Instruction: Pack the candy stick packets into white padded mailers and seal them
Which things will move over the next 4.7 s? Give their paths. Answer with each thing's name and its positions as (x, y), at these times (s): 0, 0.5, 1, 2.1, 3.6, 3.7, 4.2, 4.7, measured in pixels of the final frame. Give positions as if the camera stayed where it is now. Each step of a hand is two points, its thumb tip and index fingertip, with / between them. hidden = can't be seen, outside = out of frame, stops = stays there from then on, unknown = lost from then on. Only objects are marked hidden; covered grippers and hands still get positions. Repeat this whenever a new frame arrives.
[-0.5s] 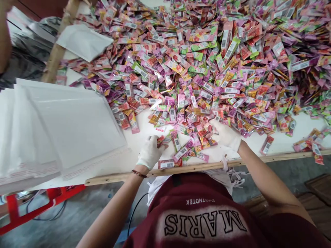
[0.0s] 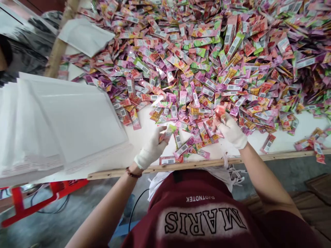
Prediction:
bunch of candy stick packets: (169, 132) (174, 134) (180, 133) (196, 146) (213, 138) (212, 138) (217, 140) (216, 138)
left hand: (168, 140)/(167, 133) (173, 139)/(171, 138) (173, 139)/(180, 138) (187, 155)/(187, 144) (200, 136)/(205, 138) (195, 138)/(199, 136) (208, 143)/(211, 136) (208, 139)/(207, 134)
right hand: (213, 121)/(214, 123) (210, 131)/(209, 128) (188, 128)/(187, 125) (215, 150)/(206, 141) (221, 137)/(220, 133) (224, 137)/(224, 134) (239, 139)/(239, 134) (226, 140)/(225, 134)

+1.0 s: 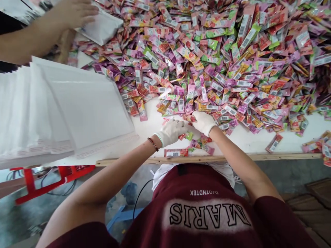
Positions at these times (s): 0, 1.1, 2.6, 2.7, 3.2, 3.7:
bunch of candy stick packets: (186, 127) (202, 141) (218, 134) (218, 134) (224, 136) (222, 134)
left hand: (179, 133)/(185, 132) (192, 149)/(192, 139) (206, 132)/(211, 134) (201, 132)/(205, 131) (214, 138)/(217, 131) (214, 135)/(213, 130)
right hand: (194, 122)/(193, 119) (220, 146)/(212, 136) (226, 134)/(226, 129) (230, 133)/(231, 131) (247, 137)/(247, 132) (231, 137)/(231, 131)

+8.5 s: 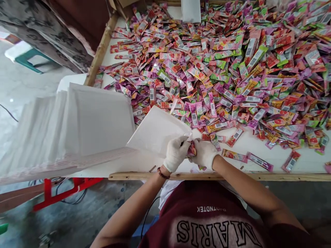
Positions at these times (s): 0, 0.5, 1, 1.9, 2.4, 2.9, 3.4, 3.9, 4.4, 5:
white padded mailer: (159, 134) (163, 133) (164, 134) (160, 138) (161, 138) (154, 148) (150, 150) (156, 147) (152, 146) (155, 148)
bunch of candy stick packets: (193, 149) (190, 149) (191, 150) (189, 152) (189, 154) (193, 152) (193, 152) (194, 157) stops
left hand: (187, 143)/(188, 147) (182, 142)/(184, 138) (191, 145)/(191, 145) (179, 153)/(180, 151) (179, 153)/(179, 154) (181, 149)/(182, 149) (175, 149)/(174, 153) (185, 151)/(187, 151) (186, 152)/(188, 152) (182, 153)/(184, 153)
right hand: (191, 158)/(194, 145) (190, 156)/(190, 142) (189, 150)/(191, 142) (189, 161)/(190, 140) (192, 155)/(190, 139) (195, 155)/(191, 141) (216, 133)/(212, 130) (196, 149)/(194, 148) (194, 149)/(191, 149) (203, 151)/(199, 147)

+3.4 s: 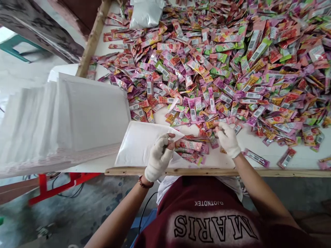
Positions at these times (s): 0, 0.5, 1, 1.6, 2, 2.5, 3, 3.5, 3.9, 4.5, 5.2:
white padded mailer: (148, 145) (154, 142) (150, 142) (153, 144) (150, 144) (148, 144) (152, 144) (155, 140) (158, 134) (186, 114) (189, 137)
bunch of candy stick packets: (191, 148) (193, 153) (191, 153) (192, 151) (190, 151) (190, 153) (192, 153) (191, 151) (192, 129) (187, 119) (181, 164)
left hand: (173, 145)/(173, 149) (183, 147)/(185, 148) (184, 149)/(186, 148) (180, 150)/(182, 149) (177, 148)/(178, 148) (181, 152)/(184, 148) (180, 151)/(183, 148) (179, 139)/(179, 140) (164, 117)/(164, 116) (158, 101)/(155, 109) (171, 119)/(168, 125)
right hand: (215, 130)/(211, 126) (195, 145)/(192, 144) (192, 146)/(190, 145) (201, 147)/(197, 143) (195, 148)/(192, 144) (191, 146)/(189, 146) (203, 158)/(200, 159) (197, 146)/(201, 151) (206, 117)/(214, 117) (204, 92)/(216, 104) (212, 137)/(223, 155)

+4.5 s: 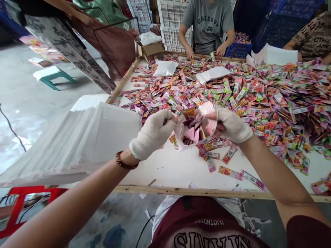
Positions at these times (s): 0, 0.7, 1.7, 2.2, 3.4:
white padded mailer: (192, 131) (194, 142) (183, 178) (186, 179) (181, 180)
bunch of candy stick packets: (195, 130) (194, 143) hidden hidden hidden
left hand: (175, 122)/(173, 127) (182, 134)/(180, 138) (186, 230)/(182, 228) (176, 198)/(185, 182) (163, 217)/(171, 211)
right hand: (203, 118)/(211, 125) (209, 142)/(217, 156) (191, 202)/(188, 204) (212, 197)/(213, 195) (204, 198)/(197, 199)

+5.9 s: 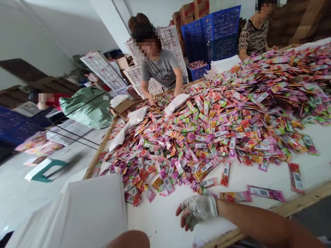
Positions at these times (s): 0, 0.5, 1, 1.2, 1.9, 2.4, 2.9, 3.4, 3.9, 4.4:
bunch of candy stick packets: hidden hidden hidden (200, 168) (194, 171) (198, 170) (189, 180) (189, 169) (186, 163) (185, 165)
right hand: (183, 225)/(179, 218) (185, 217)/(179, 215) (184, 211)/(183, 206) (205, 182)/(203, 177) (202, 172)/(198, 166) (224, 182)/(218, 169) (206, 191)/(202, 190) (206, 175)/(201, 166) (195, 160)/(198, 160) (181, 166)/(186, 168)

